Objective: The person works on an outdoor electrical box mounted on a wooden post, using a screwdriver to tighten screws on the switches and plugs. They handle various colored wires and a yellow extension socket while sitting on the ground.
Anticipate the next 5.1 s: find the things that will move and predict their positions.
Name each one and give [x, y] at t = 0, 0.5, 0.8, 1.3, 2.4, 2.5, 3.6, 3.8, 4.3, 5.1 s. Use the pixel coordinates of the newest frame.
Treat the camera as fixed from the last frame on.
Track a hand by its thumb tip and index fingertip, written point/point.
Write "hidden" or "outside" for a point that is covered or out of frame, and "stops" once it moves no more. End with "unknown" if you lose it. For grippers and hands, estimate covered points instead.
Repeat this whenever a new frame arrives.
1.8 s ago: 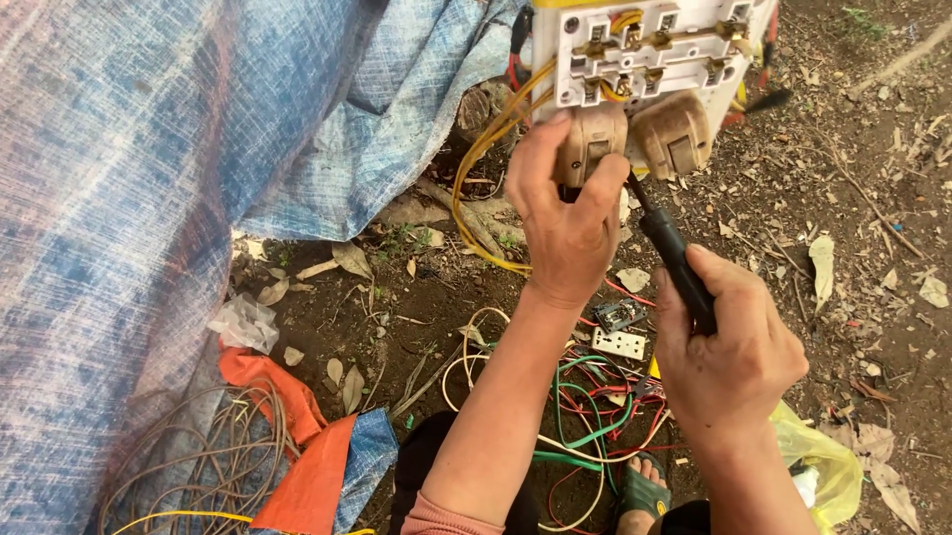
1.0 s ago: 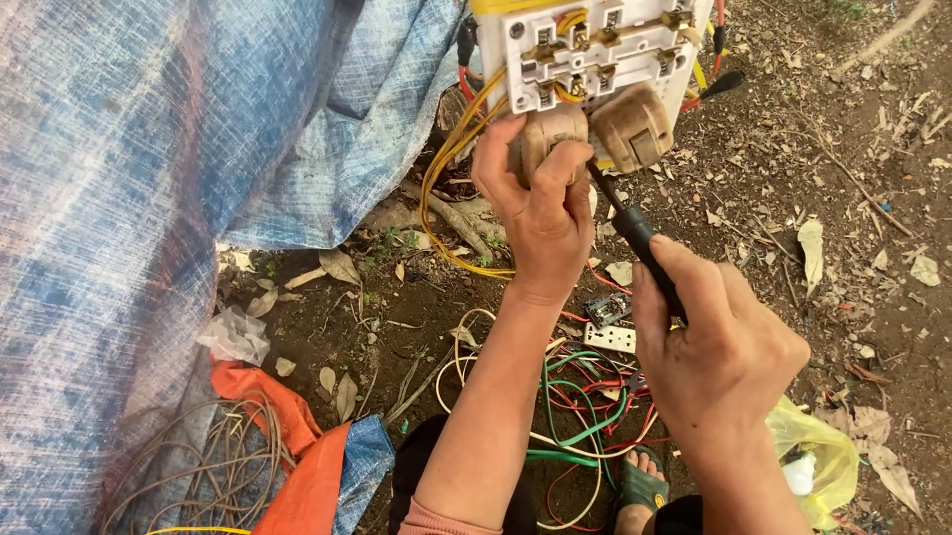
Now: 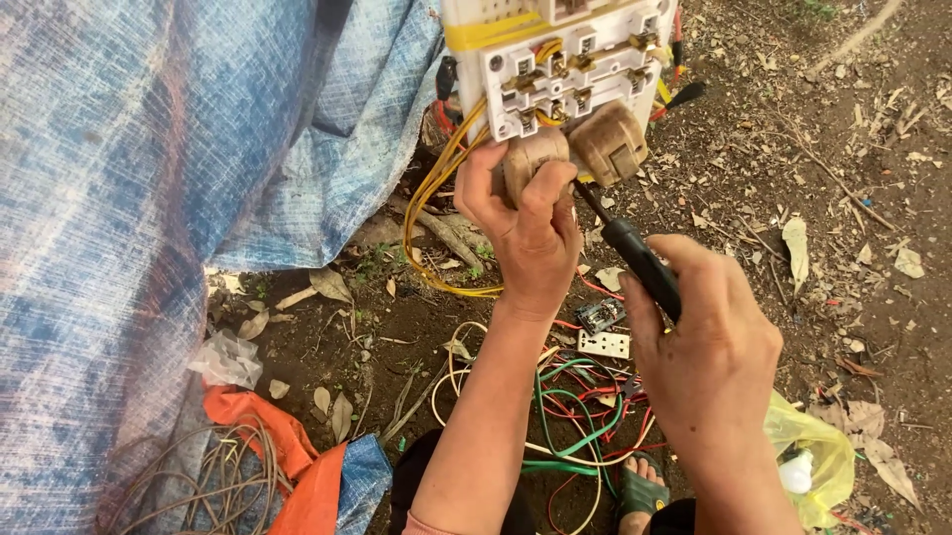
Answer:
right hand: [639, 275]/[661, 246] [644, 273]/[664, 246] [644, 275]/[665, 248] [640, 289]/[656, 256] [634, 281]/[656, 266] [625, 279]/[652, 267] [615, 286]/[656, 261] [610, 280]/[656, 271] [616, 284]/[670, 276] [638, 281]/[681, 271]

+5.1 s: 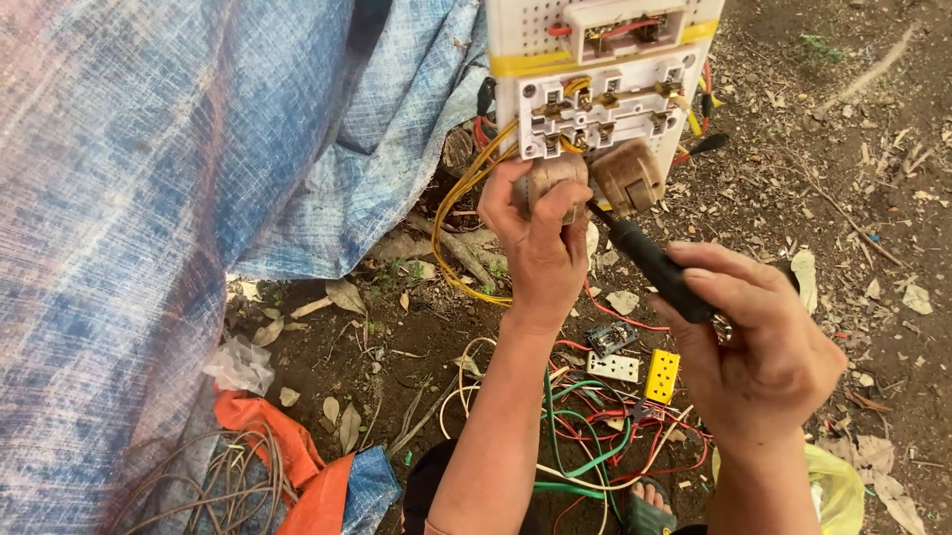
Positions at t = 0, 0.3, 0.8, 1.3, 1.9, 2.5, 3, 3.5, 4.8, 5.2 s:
black-handled screwdriver: [641, 251] [650, 252] [641, 258] [636, 256] [625, 261] [622, 258] [622, 254] [621, 250] [617, 241] [612, 243]
right hand: [658, 291]/[701, 281] [655, 284]/[714, 274] [624, 278]/[630, 262] [659, 274]/[658, 242] [639, 286]/[654, 257] [634, 286]/[647, 248] [630, 277]/[642, 237] [636, 281]/[629, 237] [638, 270]/[632, 237] [625, 266]/[623, 232]

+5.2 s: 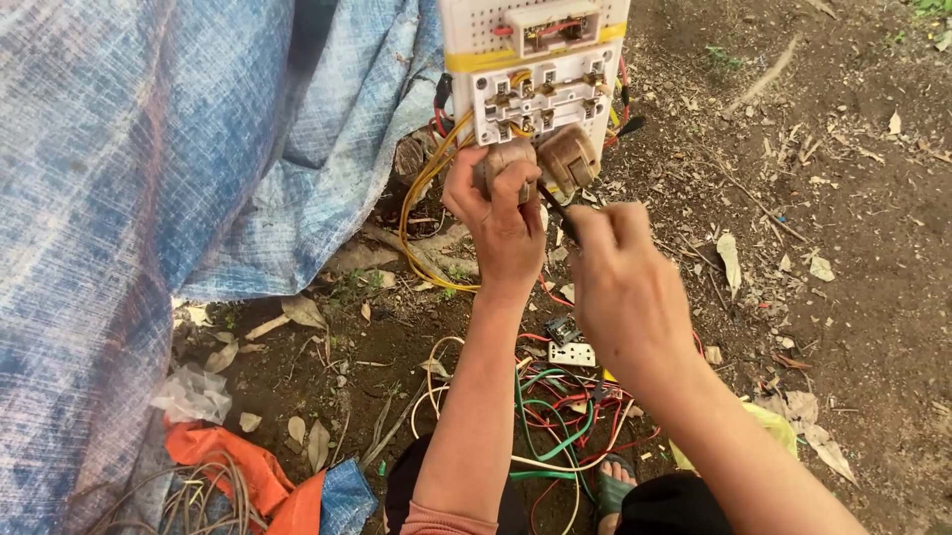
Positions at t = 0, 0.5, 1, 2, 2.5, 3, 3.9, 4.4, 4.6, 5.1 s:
black-handled screwdriver: [568, 224] [577, 224] [577, 234] [580, 233] [585, 229] [574, 232] [575, 229] [584, 227] stops
right hand: [582, 245]/[578, 214] [584, 246]/[588, 215] [580, 256]/[586, 219] [582, 248]/[586, 223] [588, 244]/[594, 226] [601, 257]/[595, 212] [589, 248]/[582, 222] [593, 242]/[593, 218] [599, 234]/[596, 217] [592, 242]/[597, 216]

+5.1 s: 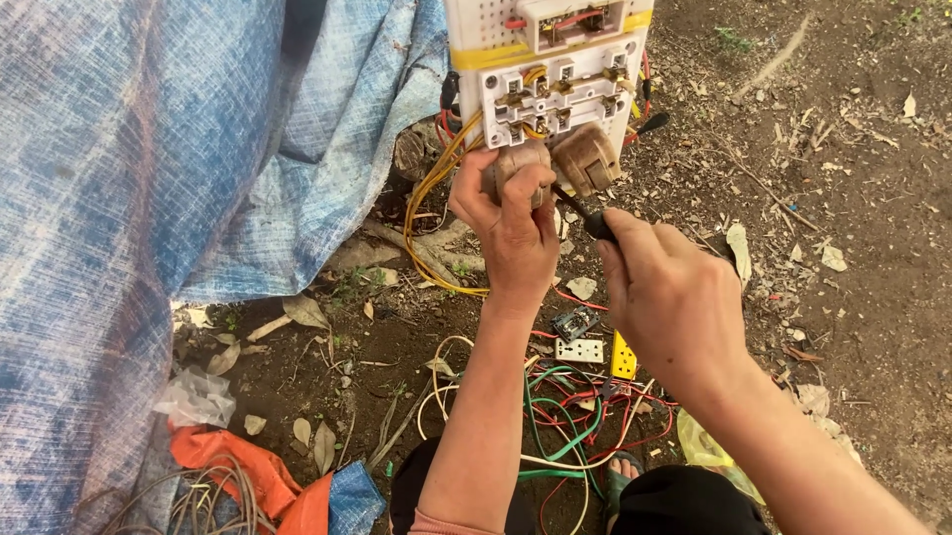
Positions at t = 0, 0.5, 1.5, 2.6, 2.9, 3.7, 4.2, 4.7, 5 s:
black-handled screwdriver: [598, 226] [585, 229] [585, 231] [599, 235] [627, 264] [676, 291] [749, 217] [693, 186] [654, 196]
brown rocker switch: [586, 159] [586, 159] [586, 159] [586, 159] [586, 159] [586, 159] [586, 159] [586, 159] [633, 138]
left hand: [540, 178]/[546, 173] [532, 177]/[543, 172] [532, 174]/[545, 173] [536, 176]/[544, 172] [551, 181]/[548, 171] [489, 337]/[512, 347] [530, 312]/[512, 262] [589, 213]/[573, 160] [585, 197]/[583, 145]
right hand: [607, 239]/[611, 211] [596, 243]/[597, 222] [596, 247]/[595, 211] [604, 254]/[605, 221] [631, 273]/[632, 245] [678, 311]/[685, 278] [726, 242]/[754, 204] [653, 165]/[672, 127] [618, 184]/[646, 139]

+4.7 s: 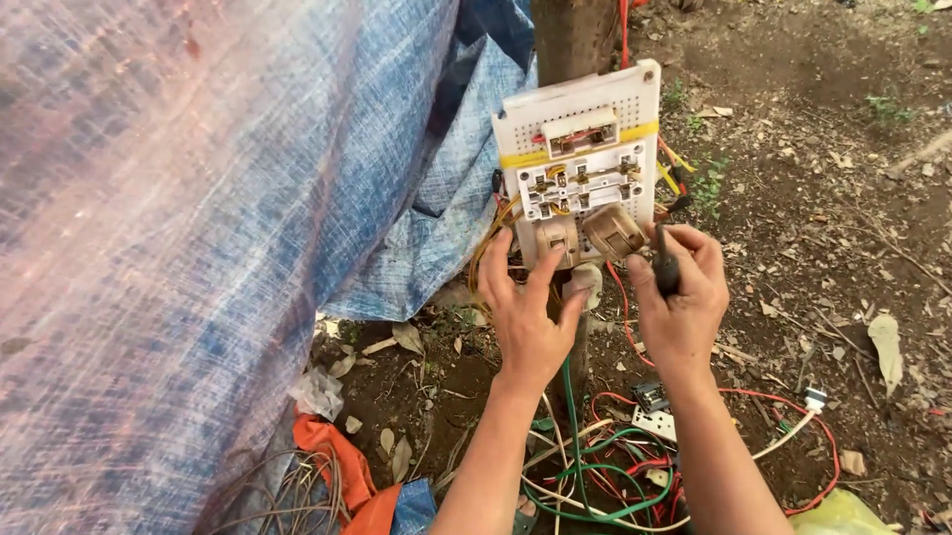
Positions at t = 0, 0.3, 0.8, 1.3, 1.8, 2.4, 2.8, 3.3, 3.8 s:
black-handled screwdriver: [666, 269] [637, 276] [646, 280] [675, 264] [668, 305] [637, 311] [631, 302] [619, 298] [602, 274]
brown rocker switch: [613, 232] [598, 235] [596, 234] [590, 237] [602, 239] stops
left hand: [584, 286]/[559, 246] [586, 272]/[569, 235] [579, 264]/[584, 231] [577, 262]/[582, 230] [585, 270]/[506, 235] [562, 276]/[518, 231] [560, 269]/[510, 227] [566, 270]/[524, 237] [562, 272]/[536, 239]
right hand: [631, 251]/[647, 221] [606, 264]/[629, 230] [607, 264]/[618, 269] [661, 296]/[674, 236] [682, 337]/[667, 284] [646, 331]/[641, 291] [639, 317]/[632, 287] [630, 316]/[625, 276] [622, 313]/[617, 272]

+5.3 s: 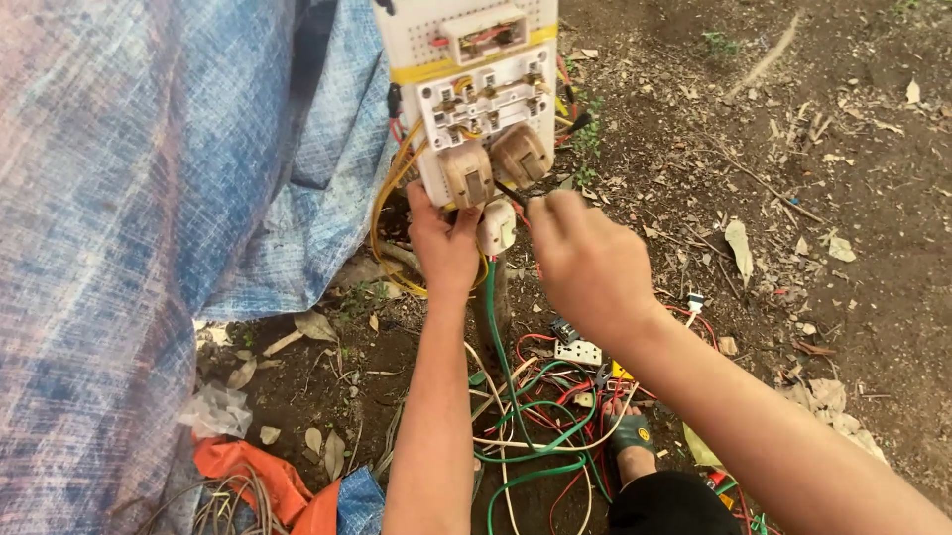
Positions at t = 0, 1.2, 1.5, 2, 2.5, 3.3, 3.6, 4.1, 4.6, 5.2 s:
black-handled screwdriver: [518, 199] [516, 210] [531, 224] [513, 211] [532, 221] [501, 206] [517, 210] [521, 217] [527, 208] [506, 206]
right hand: [545, 226]/[537, 202] [544, 234]/[532, 214] [538, 234]/[537, 212] [533, 234]/[529, 217] [531, 244]/[533, 211] [526, 232]/[529, 204] [523, 224]/[521, 202] [522, 230]/[525, 203] [530, 225]/[529, 192] [534, 230]/[522, 206]

